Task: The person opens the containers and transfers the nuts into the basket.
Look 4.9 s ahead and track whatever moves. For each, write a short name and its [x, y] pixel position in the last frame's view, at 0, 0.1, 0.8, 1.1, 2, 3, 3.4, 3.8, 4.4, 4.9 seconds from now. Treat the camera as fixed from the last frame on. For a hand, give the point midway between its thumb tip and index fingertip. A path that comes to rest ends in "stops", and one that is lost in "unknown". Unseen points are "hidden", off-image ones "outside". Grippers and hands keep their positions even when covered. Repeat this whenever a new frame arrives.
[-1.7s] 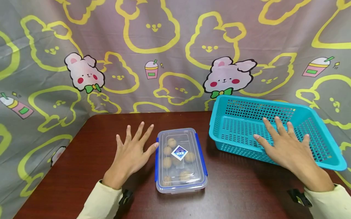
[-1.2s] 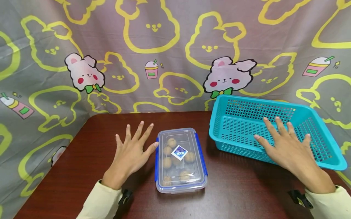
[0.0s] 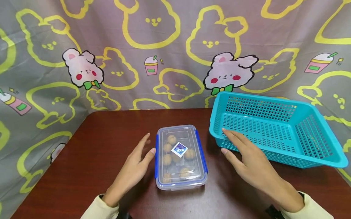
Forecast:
right hand: [222, 140] [217, 141] [200, 143] [197, 141] [196, 142] unknown

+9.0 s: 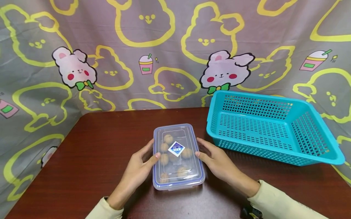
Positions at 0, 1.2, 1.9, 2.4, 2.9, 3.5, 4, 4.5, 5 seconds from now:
clear plastic lid with blue seal: [178, 155] [178, 154] [177, 152] [176, 147] [174, 142] [172, 134] [172, 132] [173, 145] [168, 147]
left hand: [157, 146] [156, 151] [156, 150] [154, 144] [152, 143] [150, 141] [147, 141] [148, 143] [141, 143]
right hand: [197, 145] [195, 146] [194, 146] [195, 141] [195, 136] [196, 136] [196, 136] [194, 138] [193, 142]

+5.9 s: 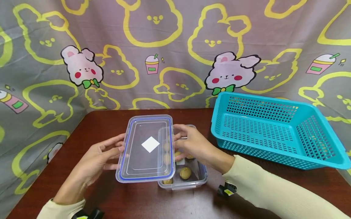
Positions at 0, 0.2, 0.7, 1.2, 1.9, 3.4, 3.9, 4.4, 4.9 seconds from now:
clear plastic lid with blue seal: [148, 147] [140, 146] [127, 145] [121, 148] [121, 151] [124, 151] stops
left hand: [124, 140] [118, 140] [105, 138] [102, 143] [103, 148] [110, 138] [134, 139] [158, 152] [167, 159]
right hand: [171, 135] [164, 133] [149, 132] [141, 137] [135, 148] [139, 139] [158, 143] [170, 153] [171, 163]

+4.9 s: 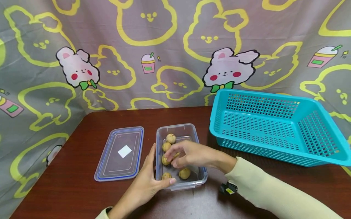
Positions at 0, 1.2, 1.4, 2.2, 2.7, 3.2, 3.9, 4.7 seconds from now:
walnut: [167, 176] [167, 176] [167, 176] [164, 179] [164, 176] [166, 167] [192, 130] [225, 101]
right hand: [169, 163] [166, 175] [166, 175] [164, 177] [162, 177] [164, 167] [190, 130] [226, 99]

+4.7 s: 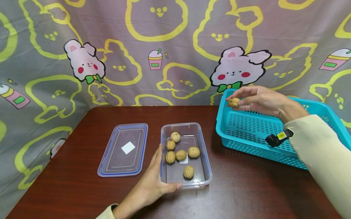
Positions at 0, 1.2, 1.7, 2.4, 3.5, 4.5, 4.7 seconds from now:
walnut: [234, 103] [232, 124] [232, 126] [233, 134] stops
right hand: [234, 100] [231, 124] [233, 124] [236, 123] [216, 124] [186, 169] [183, 172]

